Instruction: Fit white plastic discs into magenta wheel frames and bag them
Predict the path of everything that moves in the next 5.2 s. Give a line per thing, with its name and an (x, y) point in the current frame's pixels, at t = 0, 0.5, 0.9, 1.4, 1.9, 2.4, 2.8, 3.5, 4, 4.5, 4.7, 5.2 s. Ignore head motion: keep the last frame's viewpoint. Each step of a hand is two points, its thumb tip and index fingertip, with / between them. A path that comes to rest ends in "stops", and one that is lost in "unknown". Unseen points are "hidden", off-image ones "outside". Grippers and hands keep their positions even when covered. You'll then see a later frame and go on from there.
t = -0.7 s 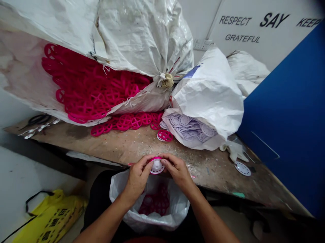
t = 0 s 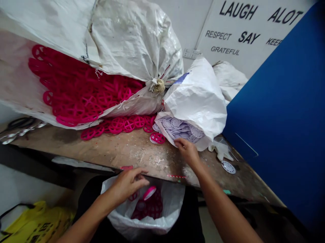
magenta wheel frame: (159, 138) (158, 138) (148, 150) (145, 161) (148, 161) (150, 167) (149, 197) hidden hidden hidden hidden hidden
white plastic disc: hidden hidden (186, 144) (155, 155) (148, 168) (150, 168) hidden hidden hidden hidden hidden hidden
magenta wheel frame: (155, 137) (155, 137) (155, 137) (155, 137) (155, 137) (155, 137) (155, 137) (138, 148) (144, 156) (149, 160) (150, 164) hidden
white plastic disc: (154, 138) (154, 138) (154, 138) (154, 138) (154, 138) (154, 138) (154, 138) (153, 138) (146, 152) (150, 162) (151, 164) hidden
left hand: (148, 179)/(149, 173) (157, 144)/(160, 144) (149, 153)/(148, 147) (149, 157)/(147, 152) (146, 160)/(150, 157) (151, 170)/(150, 164) (152, 165)/(154, 161) (132, 148)/(133, 147) (139, 152)/(140, 150) (149, 164)/(149, 155) (151, 169)/(149, 161) (135, 164)/(136, 154)
right hand: (174, 146)/(172, 144) (180, 139)/(175, 137) (181, 143)/(178, 137) (160, 155)/(160, 150) (153, 161)/(148, 159) (155, 169)/(155, 164) (173, 148)/(171, 146) (153, 141)/(151, 135) (152, 150)/(150, 145) (156, 158)/(153, 155) (154, 168)/(153, 159) (185, 135)/(180, 130)

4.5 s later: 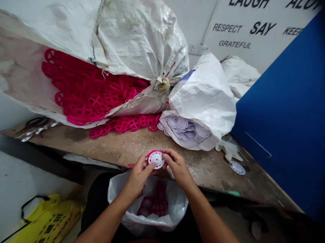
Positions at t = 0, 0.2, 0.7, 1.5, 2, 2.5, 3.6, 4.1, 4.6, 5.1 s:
magenta wheel frame: (94, 133) (94, 133) (94, 133) (131, 144) (158, 161) (157, 162) hidden hidden hidden hidden
white plastic disc: hidden hidden hidden (173, 149) (160, 160) (158, 167) hidden hidden hidden hidden
magenta wheel frame: (103, 130) (103, 130) (103, 130) (103, 130) (103, 130) (103, 130) (100, 130) (130, 144) (155, 155) (156, 165)
white plastic disc: hidden hidden hidden hidden hidden hidden hidden hidden (163, 152) (160, 161)
left hand: (155, 162)/(155, 154) (157, 167)/(155, 160) (141, 161)/(142, 152) (131, 148)/(131, 150) (157, 158)/(159, 154) (156, 164)/(158, 157) (104, 134)/(104, 130) (124, 143)/(126, 145) (156, 162)/(153, 164) (155, 162)/(156, 156)
right hand: (163, 156)/(159, 153) (160, 166)/(159, 157) (192, 134)/(186, 128) (174, 143)/(173, 140) (163, 155)/(159, 150) (162, 160)/(159, 157) (191, 144)/(191, 141) unknown

